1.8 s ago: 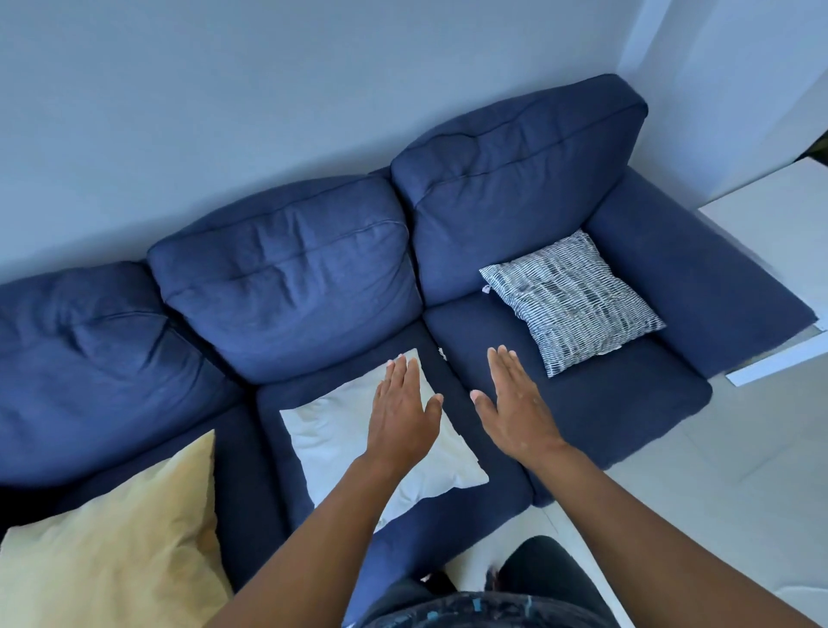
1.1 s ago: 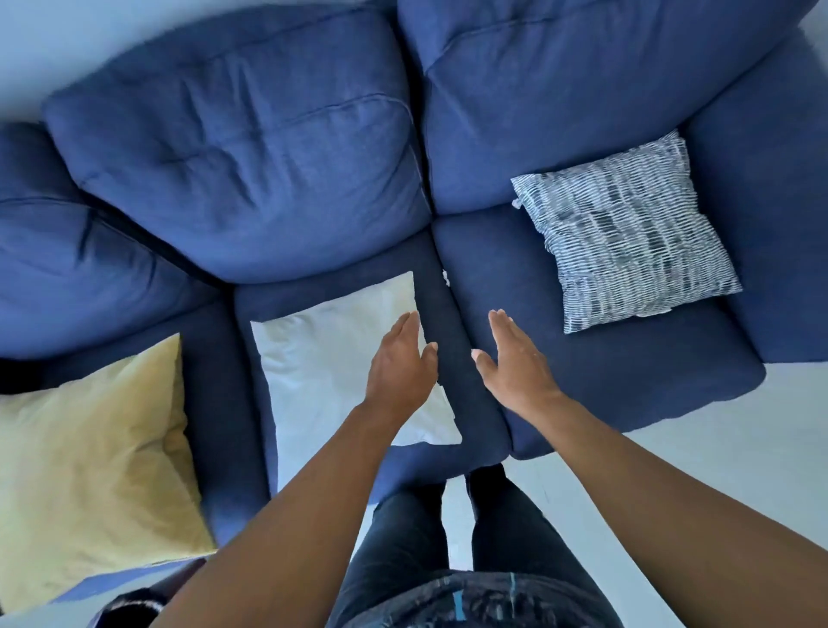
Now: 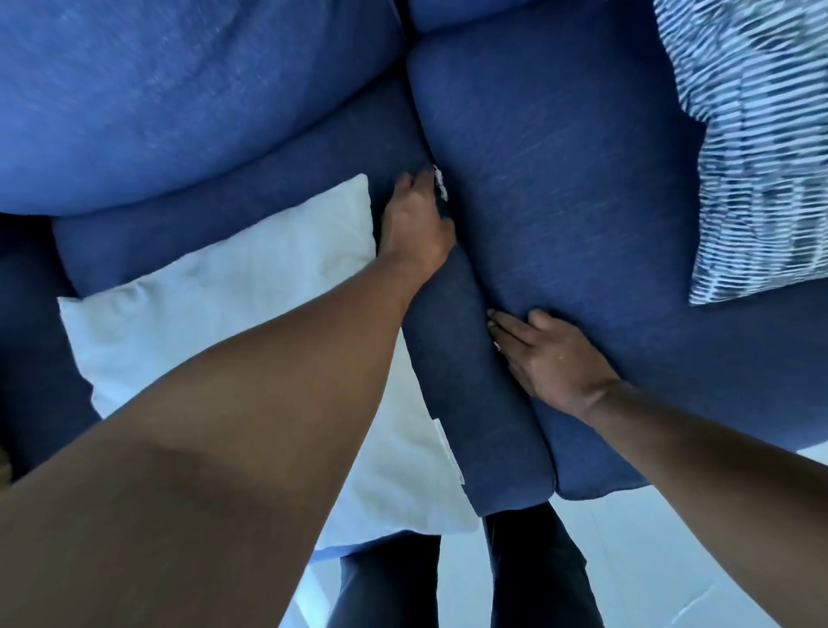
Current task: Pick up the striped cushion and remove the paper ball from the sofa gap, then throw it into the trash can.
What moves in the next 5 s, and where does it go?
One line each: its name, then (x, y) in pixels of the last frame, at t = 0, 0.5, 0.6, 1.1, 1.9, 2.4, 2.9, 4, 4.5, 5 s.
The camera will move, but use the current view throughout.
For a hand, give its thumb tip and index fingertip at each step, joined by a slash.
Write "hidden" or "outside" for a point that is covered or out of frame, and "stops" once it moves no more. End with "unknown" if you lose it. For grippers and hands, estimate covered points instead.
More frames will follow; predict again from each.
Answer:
crumpled white paper ball: (440, 183) (442, 177) (441, 185) (314, 335) hidden outside outside outside outside hidden
crumpled white paper ball: (495, 344) (497, 342) (497, 346) (515, 402) hidden hidden outside outside outside hidden
left hand: (441, 223)/(433, 180) (428, 191)/(431, 210) (429, 198)/(428, 223) (297, 354)/(323, 319) unknown
right hand: (508, 343)/(495, 321) (508, 340)/(496, 333) (513, 341)/(499, 344) (542, 391)/(507, 362) unknown

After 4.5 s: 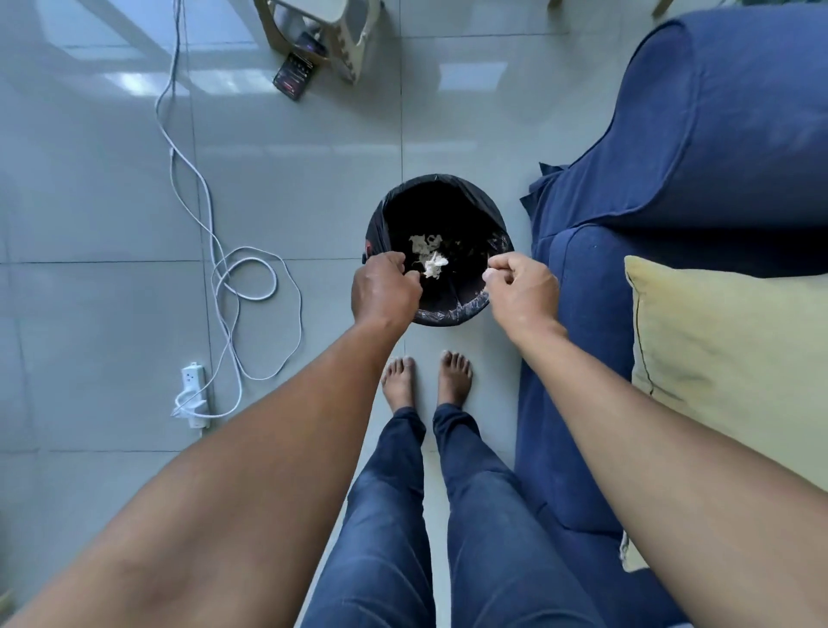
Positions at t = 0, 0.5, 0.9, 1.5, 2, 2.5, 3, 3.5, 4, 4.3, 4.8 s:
left hand: (410, 270)/(403, 266) (447, 286)/(435, 255) (592, 378)/(581, 288) outside outside outside outside outside outside outside outside
right hand: (498, 273)/(488, 266) (550, 278)/(540, 263) (670, 408)/(745, 362) outside outside outside outside outside outside outside outside

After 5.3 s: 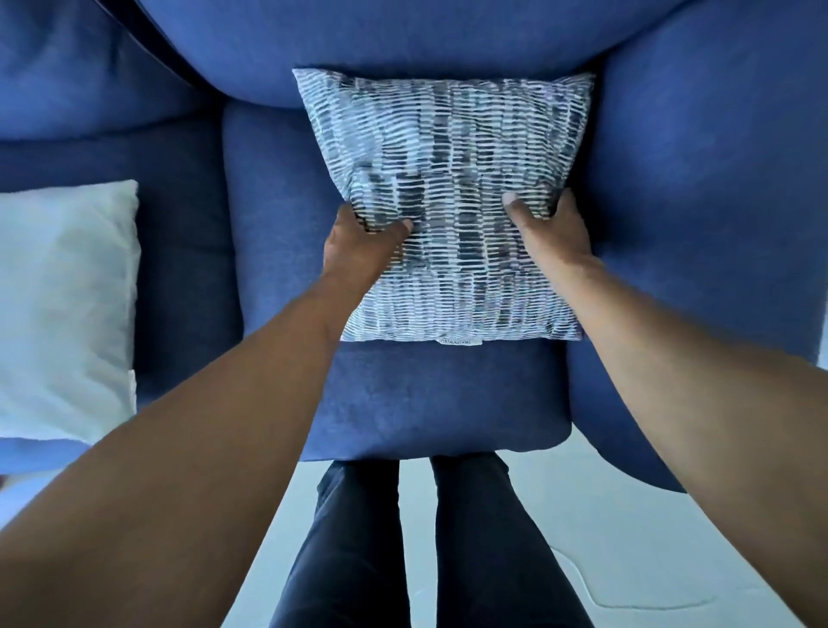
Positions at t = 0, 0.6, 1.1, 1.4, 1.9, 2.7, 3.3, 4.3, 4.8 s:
striped cushion: (450, 210) (420, 313) (408, 304) stops
crumpled white paper ball: (343, 115) (343, 115) (343, 115) (343, 115) (355, 113) (361, 136) (154, 258) outside outside
crumpled white paper ball: hidden (449, 115) (449, 115) (449, 115) (449, 115) (444, 141) (350, 207) outside outside
left hand: (410, 219)/(375, 209) (354, 326)/(330, 321) (349, 166)/(338, 151) (367, 116)/(345, 123) (351, 116)/(350, 114) (355, 135)/(361, 137) (138, 273)/(146, 252) outside outside
right hand: (506, 190)/(545, 190) (491, 294)/(500, 290) (450, 206)/(465, 175) (433, 205)/(453, 183) (435, 157)/(482, 122) (440, 144)/(443, 150) (348, 223)/(356, 192) outside outside

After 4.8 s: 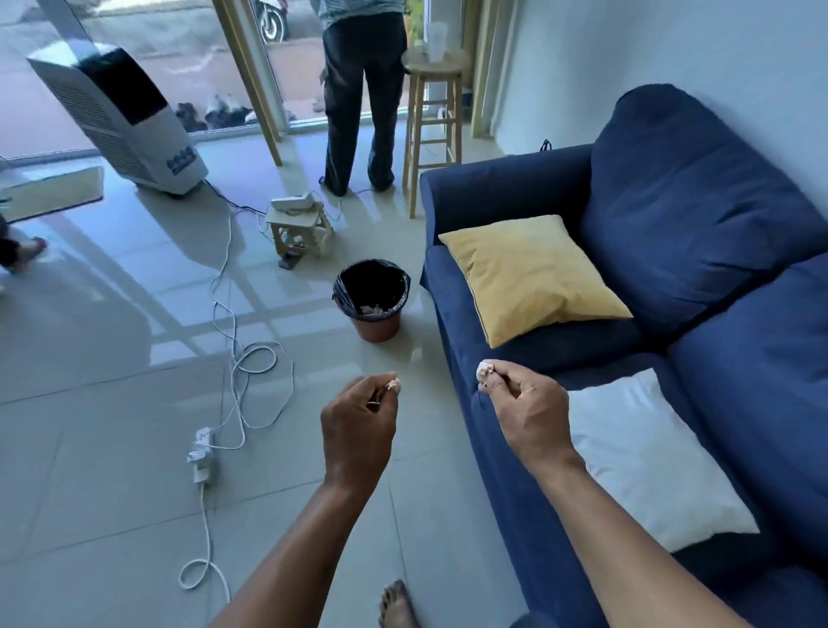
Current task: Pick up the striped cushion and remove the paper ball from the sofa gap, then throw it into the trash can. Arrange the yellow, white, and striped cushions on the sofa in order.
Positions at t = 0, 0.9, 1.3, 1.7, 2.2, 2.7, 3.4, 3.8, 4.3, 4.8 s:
crumpled white paper ball: (392, 385) (346, 236) (337, 214) (345, 227) (355, 225) hidden hidden hidden hidden hidden
crumpled white paper ball: (485, 370) (395, 220) (378, 214) (372, 226) (360, 228) hidden hidden hidden hidden hidden
left hand: (392, 388)/(396, 382) (345, 237)/(348, 233) (337, 215)/(338, 216) (345, 225)/(346, 228) (346, 226)/(347, 225) (357, 184)/(357, 183) (417, 157)/(426, 143) (489, 204)/(510, 189) (586, 363)/(630, 344) (684, 535)/(750, 531)
right hand: (490, 374)/(481, 369) (396, 222)/(394, 229) (379, 215)/(380, 219) (377, 227)/(376, 233) (381, 217)/(379, 219) (390, 176)/(390, 178) (443, 172)/(465, 163) (507, 229)/(542, 225) (593, 408)/(650, 432) (672, 591)/outside

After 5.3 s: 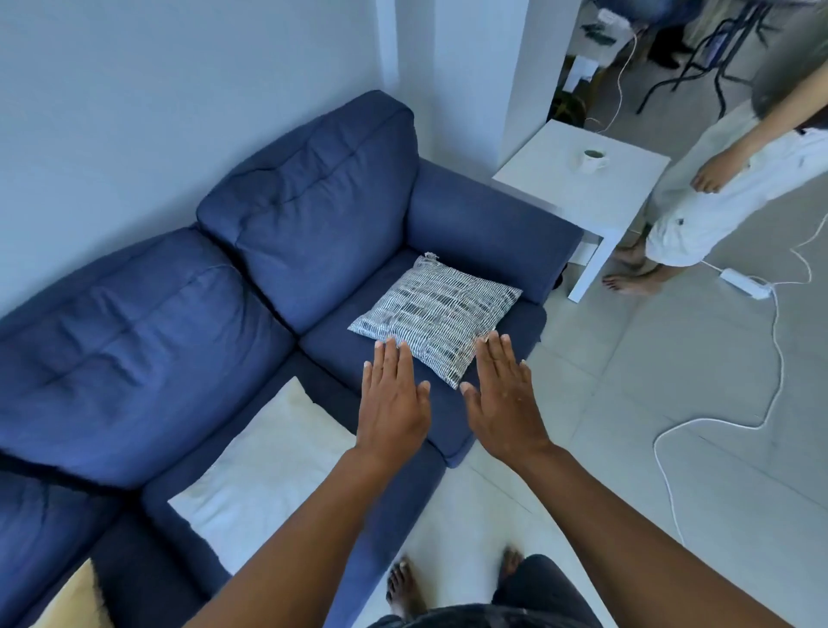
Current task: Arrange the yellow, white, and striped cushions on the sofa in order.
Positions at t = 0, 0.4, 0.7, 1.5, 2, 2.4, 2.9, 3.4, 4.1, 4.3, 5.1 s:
crumpled white paper ball: (430, 256) (430, 256) (430, 256) (430, 256) (430, 256) (430, 256) (432, 258) (433, 262) (428, 251) (419, 239) (386, 315)
crumpled white paper ball: hidden (477, 279) (477, 279) (477, 279) (477, 279) (477, 279) (477, 279) (477, 282) (474, 254) (463, 238) (395, 251)
left hand: (425, 374)/(403, 336) (487, 305)/(465, 275) (493, 285)/(469, 262) (458, 225)/(442, 213) (449, 243)/(438, 240) (442, 257)/(434, 257) (430, 257)/(425, 263) (431, 259)/(429, 260) (428, 248)/(430, 252) (418, 239)/(422, 244) (391, 315)/(386, 309)
right hand: (472, 378)/(487, 337) (524, 309)/(530, 277) (527, 288)/(528, 260) (494, 240)/(496, 223) (478, 259)/(479, 248) (472, 278)/(475, 268) (475, 280)/(483, 272) (475, 278)/(478, 283) (478, 256)/(473, 257) (471, 238)/(465, 240) (403, 244)/(395, 250)

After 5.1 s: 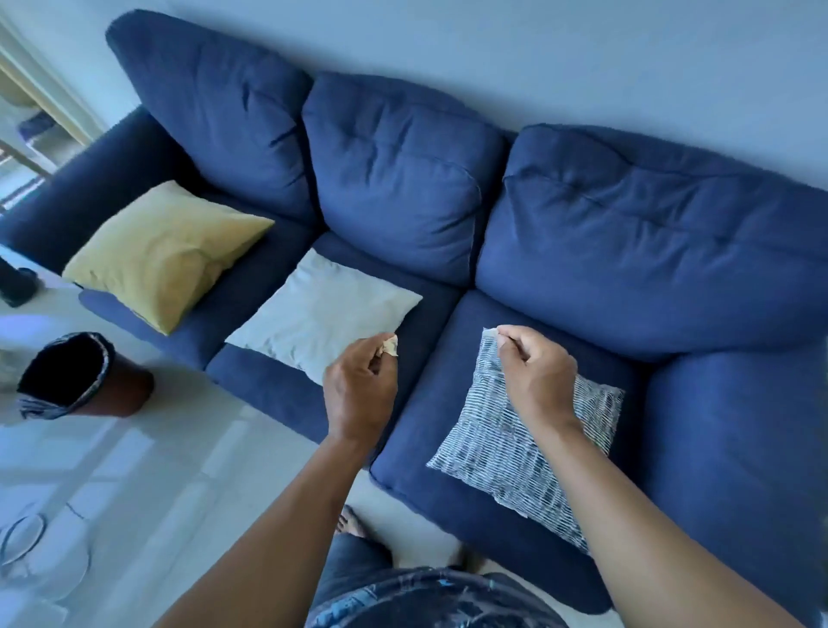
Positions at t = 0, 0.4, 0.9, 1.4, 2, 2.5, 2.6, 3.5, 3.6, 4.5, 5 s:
crumpled white paper ball: (389, 344) (185, 382) outside outside outside outside outside outside hidden hidden hidden
crumpled white paper ball: (493, 333) (288, 328) (23, 383) outside outside outside outside (4, 355) hidden hidden hidden
left hand: (385, 348)/(393, 340) (188, 384)/(189, 373) outside outside outside outside outside outside outside outside outside
right hand: (508, 339)/(498, 332) (306, 329)/(294, 327) (37, 377)/(29, 378) outside outside outside outside (5, 347)/(10, 347) outside/(0, 344) outside outside/(0, 186)

